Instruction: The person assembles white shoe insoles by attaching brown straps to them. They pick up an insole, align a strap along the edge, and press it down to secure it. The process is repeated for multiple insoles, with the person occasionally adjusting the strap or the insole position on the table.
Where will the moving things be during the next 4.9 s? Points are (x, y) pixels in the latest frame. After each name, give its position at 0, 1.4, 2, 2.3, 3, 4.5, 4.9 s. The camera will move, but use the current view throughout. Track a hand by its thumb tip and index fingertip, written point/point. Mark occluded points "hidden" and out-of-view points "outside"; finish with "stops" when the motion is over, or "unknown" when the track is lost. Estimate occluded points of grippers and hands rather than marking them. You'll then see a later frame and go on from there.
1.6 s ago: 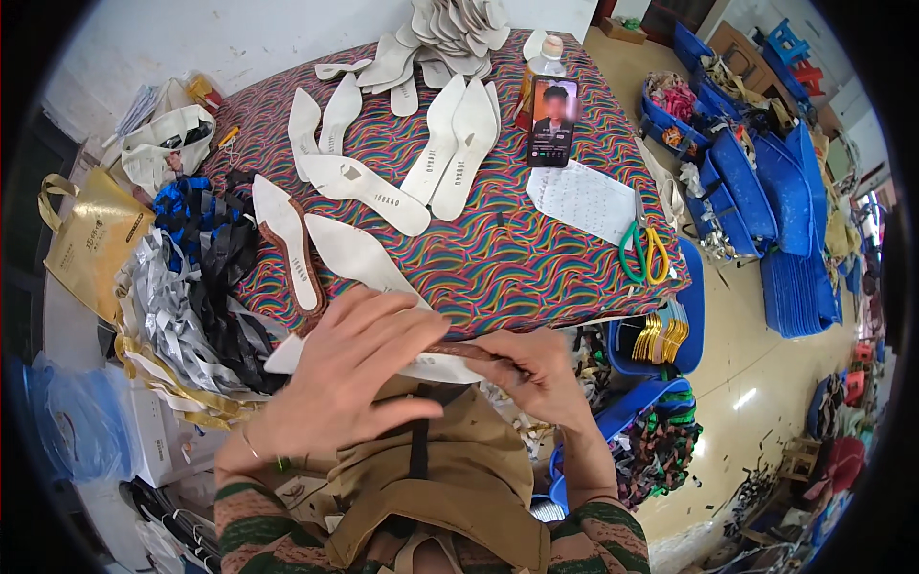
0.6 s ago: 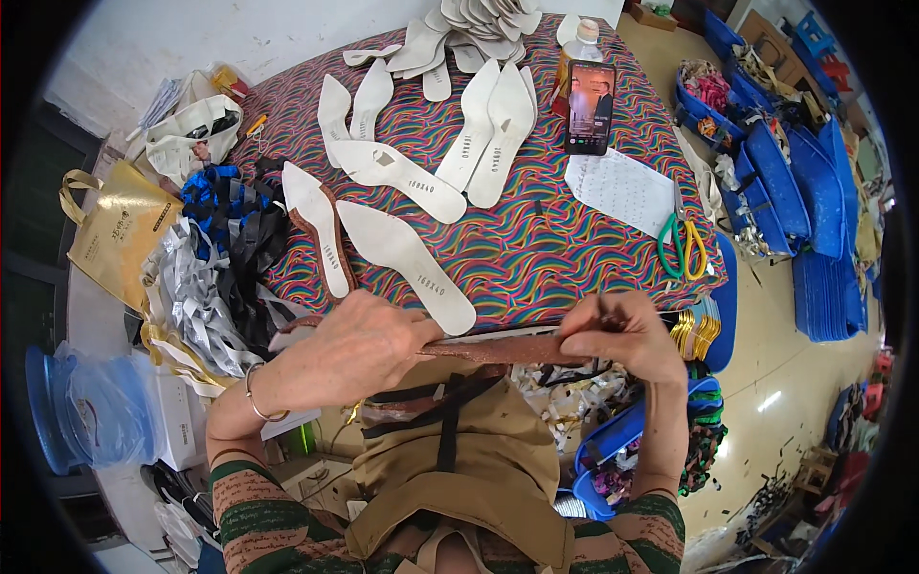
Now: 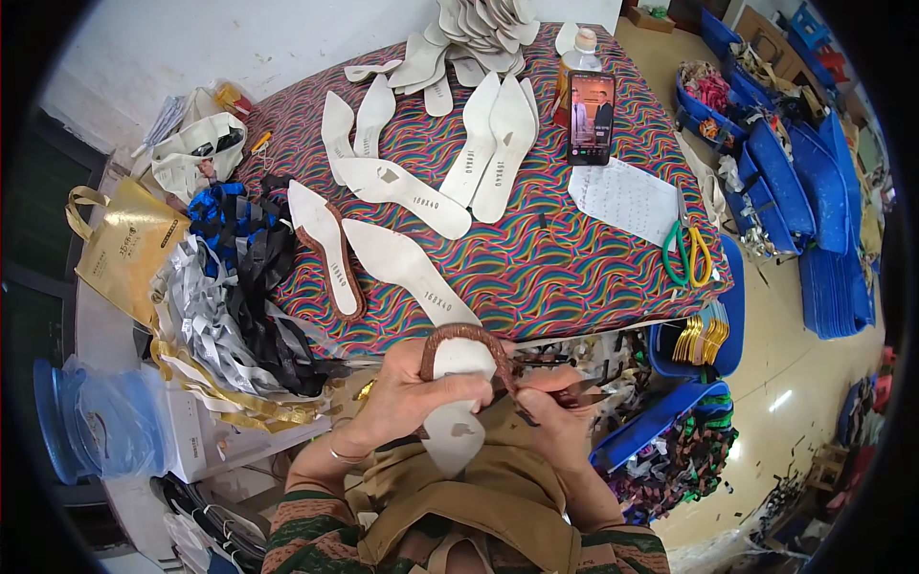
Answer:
white insole with grey patch: (459, 399) (457, 319) (438, 287) (434, 287) (438, 282) (428, 281) (424, 287)
brown strap with black backing: (501, 366) (485, 298) (494, 307) (505, 328) (510, 334) (551, 244) (552, 245)
small thread snips: (582, 395) (526, 366) (537, 372) (541, 399) (549, 403) hidden (532, 309)
left hand: (484, 383)/(502, 351) (480, 333)/(495, 310) (455, 281)/(473, 278) (451, 281)/(467, 280) (456, 280)/(472, 286) (415, 250)/(426, 250) (421, 264)/(432, 258)
right hand: (519, 395)/(525, 388) (493, 346)/(490, 316) (513, 374)/(500, 355) (521, 384)/(511, 393) (550, 400)/(536, 373) (489, 291)/(481, 290) (517, 298)/(515, 286)

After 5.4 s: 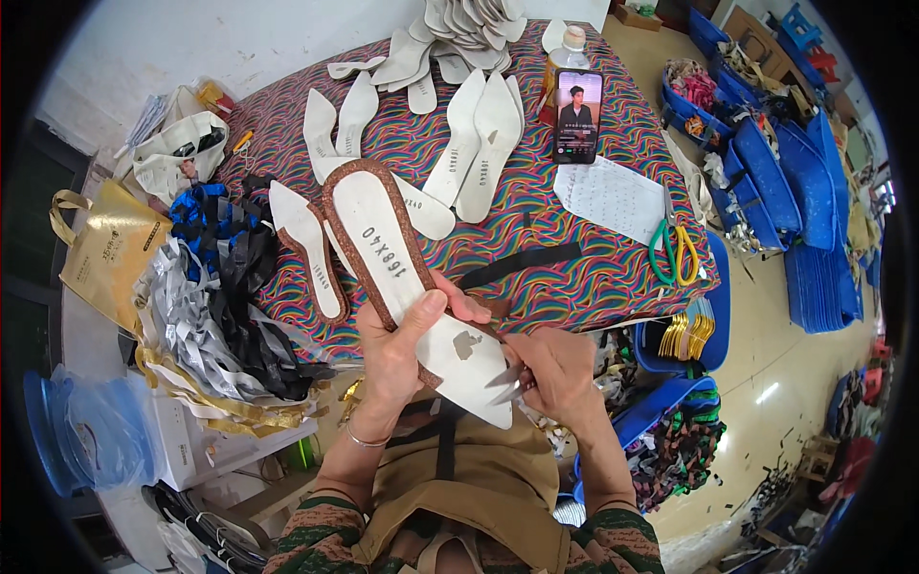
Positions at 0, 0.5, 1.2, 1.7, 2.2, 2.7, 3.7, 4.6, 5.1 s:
white insole with grey patch: (415, 298) (425, 308) (477, 355) (487, 362) (495, 363) (477, 354) (304, 246) stops
brown strap with black backing: (520, 263) (520, 263) (520, 263) (520, 263) (520, 263) (520, 263) (476, 274) (428, 325) (421, 373)
small thread snips: (511, 380) (523, 353) (539, 315) (550, 284) (559, 240) (552, 262) hidden (521, 326) (530, 403)
left hand: (439, 296)/(452, 287) (460, 321)/(463, 297) (502, 367)/(501, 356) (502, 376)/(501, 368) (476, 330)/(529, 367) (467, 319)/(508, 336) (308, 260)/(277, 243) (452, 294)/(464, 298) (389, 248)/(392, 273)
right hand: (522, 367)/(509, 342) (488, 353)/(508, 367) (531, 284)/(531, 311) (509, 284)/(525, 303) (533, 243)/(511, 249) (500, 272)/(511, 289) (502, 284)/(494, 272) (485, 339)/(487, 335) (494, 412)/(491, 418)

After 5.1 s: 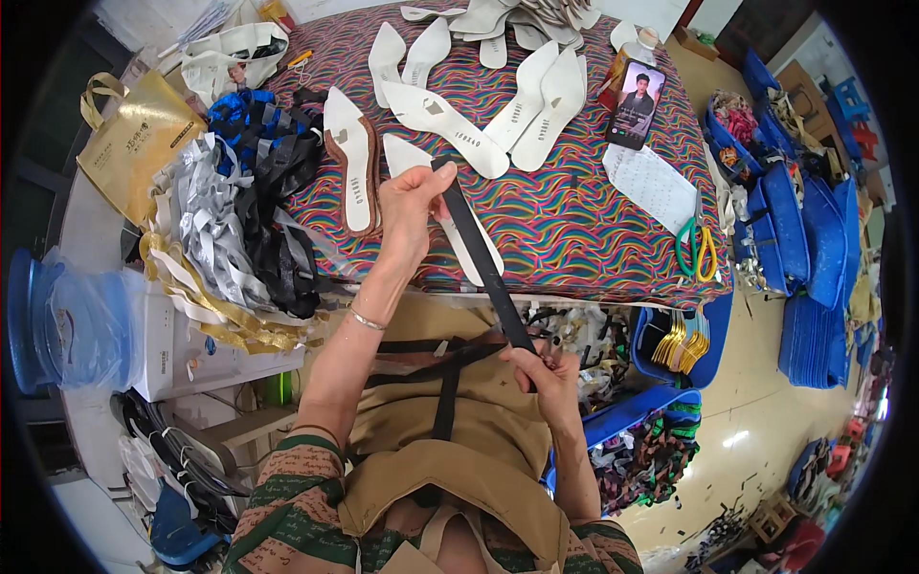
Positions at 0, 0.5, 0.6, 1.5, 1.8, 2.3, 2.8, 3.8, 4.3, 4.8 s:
brown strap with black backing: (485, 270) (619, 354) (611, 360) hidden hidden hidden hidden hidden hidden hidden
brown strap with black backing: (431, 349) (431, 349) (431, 349) (406, 364) (442, 323) (473, 338) (411, 300) (419, 280) (453, 291) (459, 313)
small thread snips: (551, 352) hidden hidden hidden hidden hidden (515, 338) (494, 337) (495, 348) hidden
left hand: (450, 168)/(446, 193) (407, 289)/(408, 294) (384, 316)/(384, 318) (375, 376)/(375, 370) (412, 291)/(455, 295) (381, 272)/(401, 255) (372, 267)/(398, 249) (393, 229)/(418, 207) (463, 321)/(467, 316) (455, 327)/(457, 331)
right hand: (515, 354)/(510, 361) (627, 383)/(628, 381) (623, 380)/(627, 371) (442, 314)/(446, 315) (473, 346)/(471, 335) (576, 381)/(578, 373) (498, 344)/(502, 315) (451, 332)/(448, 322) (464, 333)/(465, 334) (484, 332)/(472, 342)

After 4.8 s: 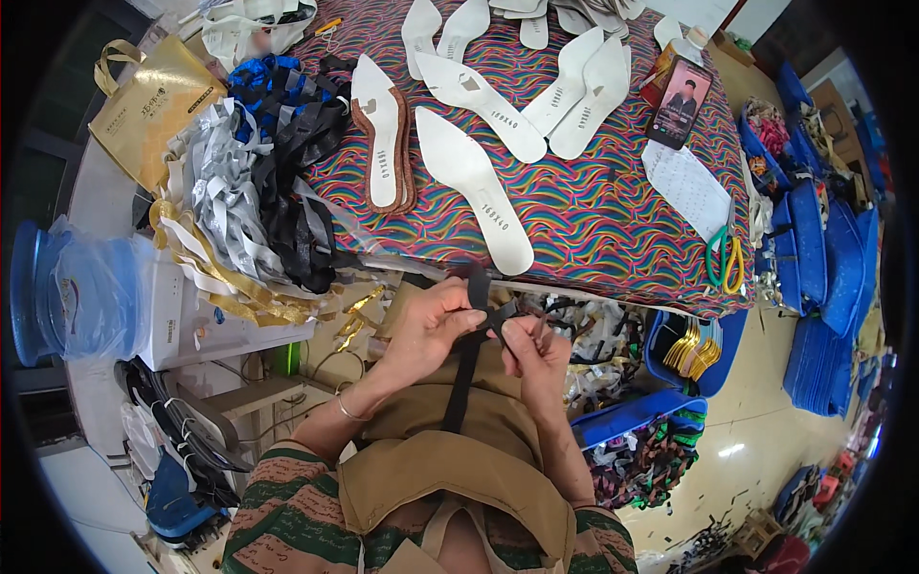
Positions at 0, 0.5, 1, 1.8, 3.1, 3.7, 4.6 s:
brown strap with black backing: (484, 304) (467, 324) (503, 305) (524, 269) (576, 284) (571, 314) (646, 308)
small thread snips: hidden hidden hidden (579, 323) hidden hidden (690, 311)
left hand: (478, 318)/(479, 323) (425, 254)/(462, 253) (444, 228)/(482, 213) (527, 297)/(550, 270) (570, 287)/(571, 284) (581, 297)/(586, 298) (490, 197)/(482, 164)
right hand: (508, 326)/(494, 334) (523, 378)/(519, 377) (597, 398)/(591, 407) (547, 295)/(541, 274) (602, 304)/(589, 298) (591, 308)/(595, 296) (659, 295)/(655, 292)

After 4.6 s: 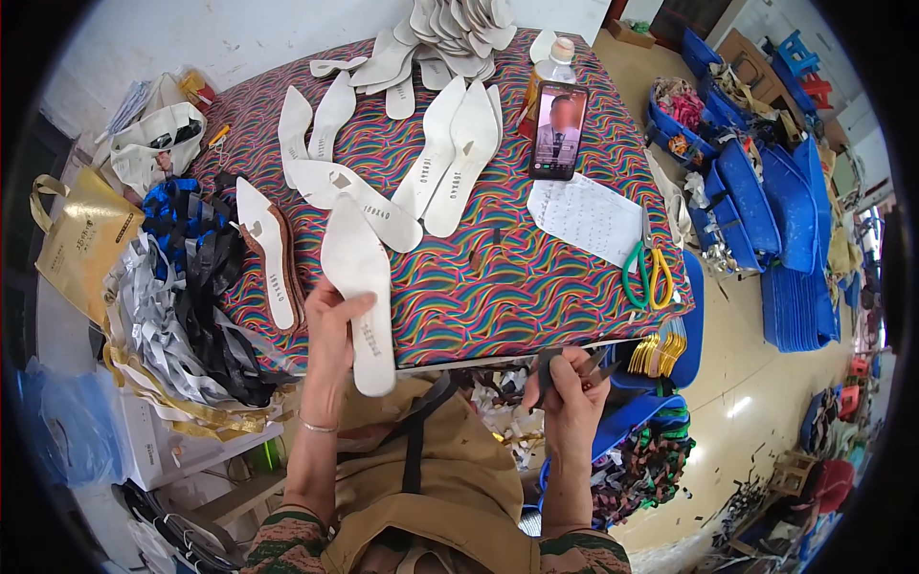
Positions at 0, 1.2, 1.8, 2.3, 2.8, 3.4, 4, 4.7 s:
plain white insole: (362, 291) (411, 377) (405, 375) (397, 371) (384, 343) (376, 342) (411, 372) (326, 331)
brown strap with black backing: (547, 376) (458, 354) (446, 355) (444, 374) (424, 336) (421, 357) (441, 413) (428, 403)
small thread snips: (597, 366) (496, 378) (496, 366) hidden hidden hidden (471, 379) hidden
left hand: (374, 299)/(362, 267) (425, 364)/(431, 347) (414, 343)/(426, 337) (404, 338)/(423, 326) (411, 376)/(429, 365) (411, 378)/(425, 385) (447, 422)/(454, 417) (355, 324)/(369, 332)
right hand: (558, 359)/(554, 357) (461, 364)/(459, 357) (450, 364)/(450, 350) (446, 412)/(443, 398) (433, 379)/(430, 359) (445, 398)/(447, 381) (442, 368)/(446, 371) (439, 435)/(439, 417)

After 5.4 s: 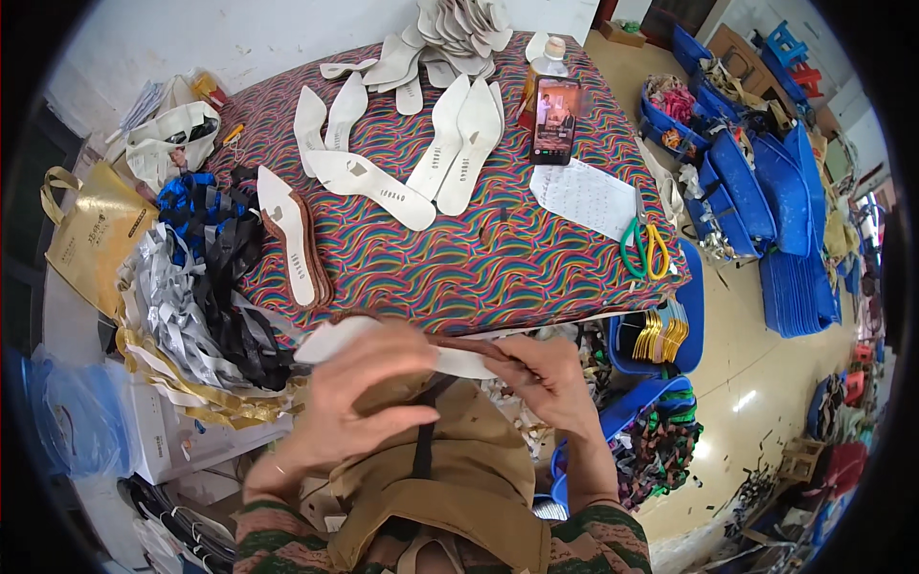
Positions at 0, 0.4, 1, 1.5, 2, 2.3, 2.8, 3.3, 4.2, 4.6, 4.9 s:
plain white insole: (409, 352) (395, 360) (431, 363) (437, 373) (432, 377) (437, 353) (396, 316) (358, 256) (343, 295) (351, 316) (348, 317)
brown strap with black backing: (467, 346) (450, 376) (479, 355) (458, 329) (444, 363) (453, 325) (447, 331) (505, 317) (498, 212) stops
small thread snips: hidden (506, 353) (588, 329) (514, 358) (494, 383) (499, 358) (507, 387) hidden hidden hidden hidden
left hand: (436, 408)/(433, 348) (421, 387)/(428, 361) (446, 388)/(443, 372) (446, 316)/(463, 304) (422, 297)/(453, 308) (458, 347)/(471, 311) (423, 313)/(446, 306) (354, 211)/(371, 224) (317, 262)/(335, 262) (321, 280)/(339, 278) (326, 285)/(346, 281)
right hand: (496, 366)/(487, 346) (522, 348)/(496, 341) (540, 348)/(547, 337) (464, 365)/(467, 363) (451, 384)/(458, 381) (456, 360)/(464, 354) (488, 363)/(478, 341) (563, 393)/(564, 387) (513, 251)/(500, 251) (424, 308)/(411, 311) (437, 304)/(426, 311)

